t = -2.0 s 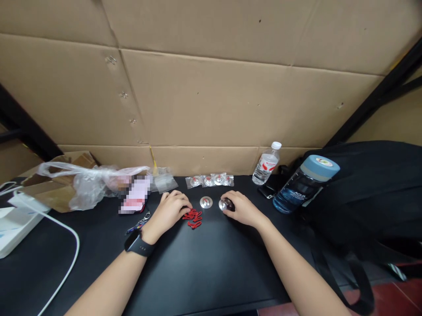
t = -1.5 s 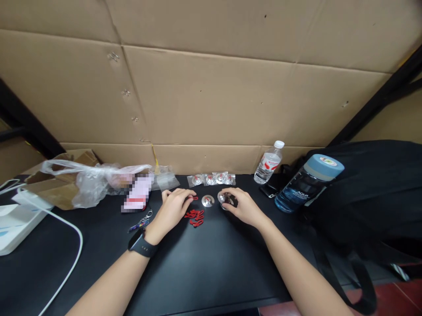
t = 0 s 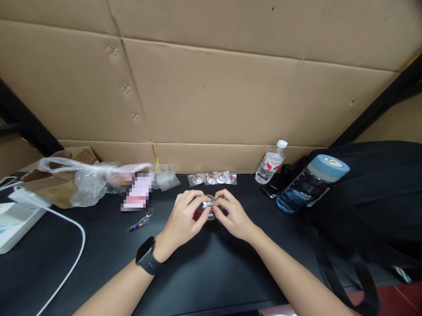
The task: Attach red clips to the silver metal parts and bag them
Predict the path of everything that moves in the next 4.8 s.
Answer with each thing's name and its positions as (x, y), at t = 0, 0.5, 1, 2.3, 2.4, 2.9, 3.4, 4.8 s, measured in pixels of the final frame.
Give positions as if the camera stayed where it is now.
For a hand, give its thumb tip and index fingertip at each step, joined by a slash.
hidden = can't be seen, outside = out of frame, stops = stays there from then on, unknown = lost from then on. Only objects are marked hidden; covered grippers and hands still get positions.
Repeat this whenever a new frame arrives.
silver metal disc with red clip: hidden (209, 199) (205, 195) (207, 201) (207, 202) (214, 198) (227, 189) (209, 195)
silver metal disc: (208, 204) (201, 202) (194, 197) (204, 201) (204, 202) (212, 198) (225, 189) (207, 197)
red clip: hidden hidden (194, 195) (200, 202) (200, 202) (207, 200) (219, 190) hidden
small clear plastic bag: hidden hidden hidden hidden hidden (165, 179) (188, 190) (194, 195)
left hand: (207, 207)/(210, 202) (201, 203)/(203, 202) (193, 196)/(196, 197) (201, 202)/(205, 202) (202, 204)/(205, 203) (176, 193)/(176, 187) (175, 195)/(186, 197) (198, 207)/(203, 204)
right hand: (215, 208)/(213, 212) (211, 201)/(210, 196) (209, 194)/(207, 196) (204, 211)/(204, 194) (205, 210)/(205, 195) (213, 206)/(212, 191) (225, 196)/(225, 182) (206, 197)/(208, 196)

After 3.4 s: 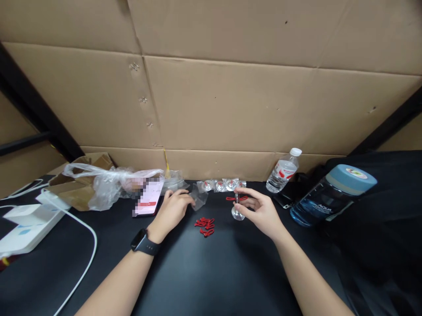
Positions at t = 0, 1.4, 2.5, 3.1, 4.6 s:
silver metal disc with red clip: (237, 198) (217, 203) (199, 193) hidden (201, 197)
silver metal disc: (236, 198) (217, 205) (199, 195) hidden (201, 198)
small clear plastic bag: (197, 197) (204, 203) (198, 201) (201, 197) (199, 197)
left hand: (185, 203)/(195, 205) (208, 216)/(212, 213) (194, 217)/(202, 219) (194, 203)/(194, 204) (192, 198)/(194, 199)
right hand: (236, 206)/(235, 191) (216, 206)/(217, 204) (200, 196)/(201, 188) (209, 198)/(206, 197) (204, 193)/(204, 194)

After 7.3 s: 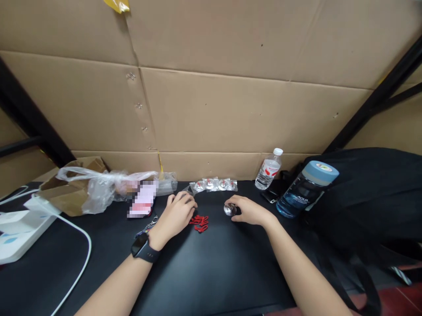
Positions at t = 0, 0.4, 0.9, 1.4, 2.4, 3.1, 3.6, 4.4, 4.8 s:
silver metal disc: (229, 209) (229, 211) (232, 202) (233, 199) (209, 210) (207, 209) (208, 214) stops
red clip: hidden hidden (197, 214) (199, 207) (205, 211) hidden hidden (211, 215) (213, 214)
left hand: (194, 209)/(197, 210) (199, 218)/(205, 217) (199, 212)/(200, 214) (198, 208)/(200, 205) (206, 210)/(208, 212) (205, 209)/(206, 211) (203, 213)/(207, 215) (208, 225)/(210, 209) (208, 224)/(209, 207)
right hand: (235, 220)/(226, 207) (235, 219)/(227, 207) (235, 210)/(231, 194) (236, 208)/(232, 197) (207, 222)/(212, 211) (213, 213)/(208, 210) (214, 215)/(211, 215) (216, 217)/(217, 219) (220, 211)/(221, 215)

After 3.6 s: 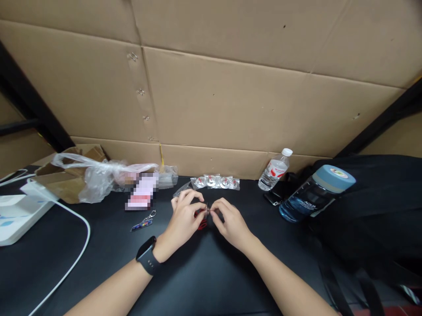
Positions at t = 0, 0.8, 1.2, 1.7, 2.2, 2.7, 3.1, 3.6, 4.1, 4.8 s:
silver metal disc: (208, 213) (208, 214) (206, 214) (216, 204) stops
red clip: hidden (211, 214) (214, 213) (218, 202) stops
silver metal disc: hidden hidden hidden hidden (230, 210) (225, 204) (209, 207) (210, 208) (211, 210) (219, 223)
red clip: hidden hidden hidden hidden (200, 217) (207, 206) (203, 204) hidden hidden (220, 220)
left hand: (203, 210)/(206, 213) (207, 224)/(211, 208) (208, 222)/(209, 205) (195, 210)/(201, 212) (202, 214)/(202, 218) (204, 205)/(205, 205) (205, 205)/(208, 206) (206, 207)/(209, 208) (207, 209)/(209, 209) (198, 207)/(205, 207)
right hand: (214, 213)/(211, 213) (216, 217)/(217, 219) (221, 211)/(222, 215) (222, 202)/(222, 205) (234, 221)/(229, 210) (228, 213)/(226, 201) (212, 217)/(213, 201) (209, 220)/(213, 206) (216, 211)/(213, 214) (221, 217)/(223, 222)

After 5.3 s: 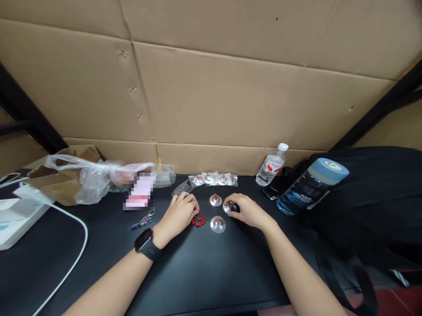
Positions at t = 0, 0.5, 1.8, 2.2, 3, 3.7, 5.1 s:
small clear plastic bag: (183, 188) (183, 188) (183, 188) (183, 188) (183, 188) (183, 188) (201, 195)
silver metal disc: (218, 225) (218, 225) (218, 225) (218, 225) (217, 225) (211, 207) (223, 202)
red clip: (218, 223) (218, 223) (218, 223) (218, 223) (218, 220) (216, 207) (228, 201)
silver metal disc: (228, 206) (218, 198) (208, 203) (207, 208) (208, 210) (208, 208) (222, 203)
red clip: (197, 213) (204, 201) (205, 204) (209, 208) (204, 207) (204, 203) hidden
left hand: (198, 209)/(197, 213) (202, 202)/(202, 202) (205, 205)/(206, 207) (204, 204)/(208, 201) (205, 209)/(205, 211) (206, 206)/(205, 206) (202, 207)/(203, 209)
right hand: (230, 214)/(225, 206) (218, 208)/(217, 196) (211, 208)/(211, 207) (215, 206)/(213, 210) (222, 225)/(219, 224) (215, 207)/(212, 200) (225, 210)/(220, 197)

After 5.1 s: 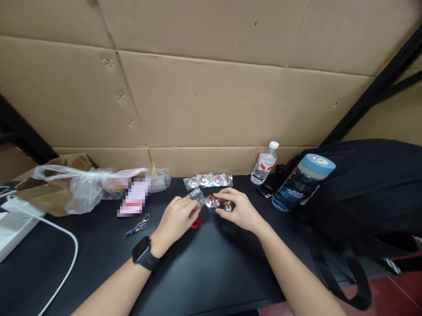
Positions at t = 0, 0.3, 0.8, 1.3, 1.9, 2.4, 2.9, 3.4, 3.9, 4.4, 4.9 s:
small clear plastic bag: (195, 197) (201, 210) (206, 216) (204, 217) (205, 218) (208, 220) (212, 224) (211, 216) (203, 205) (206, 201) (206, 200)
silver metal disc: (217, 203) (220, 215) (224, 225) (220, 224) (214, 223) (210, 220) hidden hidden hidden (206, 205) (207, 205)
red clip: (222, 202) (222, 211) (225, 220) (222, 220) (215, 219) hidden hidden hidden hidden (206, 210) (207, 206)
silver metal disc: (216, 204) (219, 216) (223, 227) (219, 226) (213, 225) (210, 222) hidden hidden hidden (207, 206) (207, 206)
left hand: (197, 209)/(198, 211) (212, 229)/(213, 226) (210, 242)/(216, 233) (208, 246)/(215, 238) (208, 249)/(218, 239) (208, 249)/(218, 241) (204, 243)/(214, 240) (201, 214)/(201, 216) (196, 205)/(193, 206) (198, 208)/(197, 197) (199, 206)/(201, 198)
right hand: (219, 211)/(213, 198) (221, 223)/(218, 214) (225, 236)/(223, 226) (219, 232)/(217, 228) (218, 232)/(214, 223) (212, 220)/(212, 208) (206, 216)/(208, 205) (217, 214)/(216, 212) (210, 206)/(211, 207) (212, 203)/(214, 205) (216, 198)/(212, 197)

